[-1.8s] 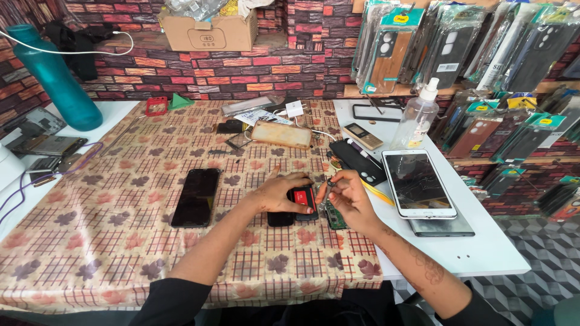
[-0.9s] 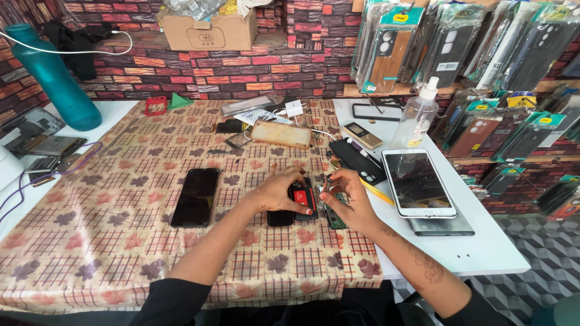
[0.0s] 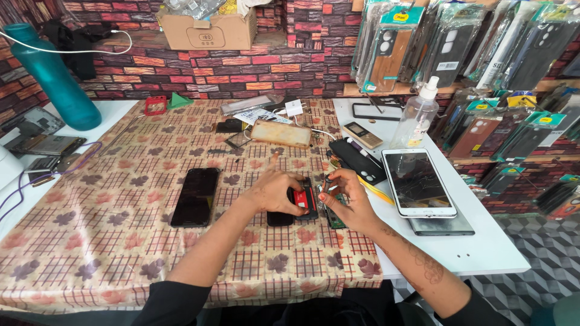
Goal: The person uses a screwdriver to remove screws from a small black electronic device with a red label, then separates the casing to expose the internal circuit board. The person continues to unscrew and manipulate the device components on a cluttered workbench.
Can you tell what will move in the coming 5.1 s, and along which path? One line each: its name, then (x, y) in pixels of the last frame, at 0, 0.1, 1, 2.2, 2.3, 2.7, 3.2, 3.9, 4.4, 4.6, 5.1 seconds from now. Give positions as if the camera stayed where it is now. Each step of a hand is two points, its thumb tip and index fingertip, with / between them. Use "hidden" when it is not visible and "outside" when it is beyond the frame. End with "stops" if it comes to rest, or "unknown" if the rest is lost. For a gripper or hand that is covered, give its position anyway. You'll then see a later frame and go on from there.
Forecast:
black phone casing with red label: (304, 198) (304, 198) (304, 198) (309, 171) (306, 167) (302, 163) (301, 161) (295, 156) (296, 158) (294, 155) (304, 163)
small metal screwdriver: (325, 186) (325, 185) (328, 189) (349, 176) (346, 176) (337, 176) (343, 177) (343, 162) (326, 189) (335, 181) (346, 178)
left hand: (302, 217)/(295, 195) (301, 216)/(292, 201) (301, 217)/(300, 197) (313, 179)/(282, 136) (311, 181)/(302, 149) (303, 172)/(298, 154) (303, 170)/(297, 147) (304, 175)/(297, 146) (305, 179)/(301, 150) (304, 177)/(298, 149) (307, 191)/(303, 147)
right hand: (322, 197)/(331, 178) (322, 197)/(331, 178) (329, 195)/(335, 177) (332, 182)/(351, 171) (331, 183)/(348, 172) (330, 181)/(338, 175) (330, 186)/(341, 170) (342, 168)/(343, 155) (320, 199)/(329, 175) (326, 190)/(341, 166) (337, 184)/(360, 170)

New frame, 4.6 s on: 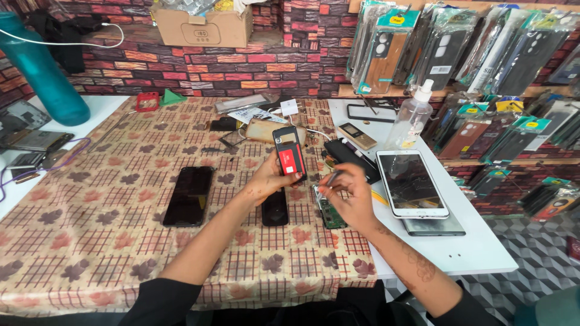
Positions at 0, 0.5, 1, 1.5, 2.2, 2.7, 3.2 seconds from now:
black phone casing with red label: (289, 155) (299, 163) (298, 161) (294, 156) (303, 167) (302, 168) (304, 173)
small metal screwdriver: (331, 181) (342, 178) (344, 179) (352, 174) (332, 185) (330, 188) (323, 185)
left hand: (299, 177)/(293, 148) (302, 190)/(299, 146) (301, 188)/(297, 149) (297, 181)/(289, 147) (302, 192)/(297, 157) (301, 191)/(297, 160) (305, 194)/(302, 165)
right hand: (322, 190)/(337, 166) (332, 184)/(356, 171) (333, 185)/(358, 171) (341, 180)/(366, 168) (326, 189)/(344, 174) (329, 190)/(337, 179) (325, 188)/(335, 175)

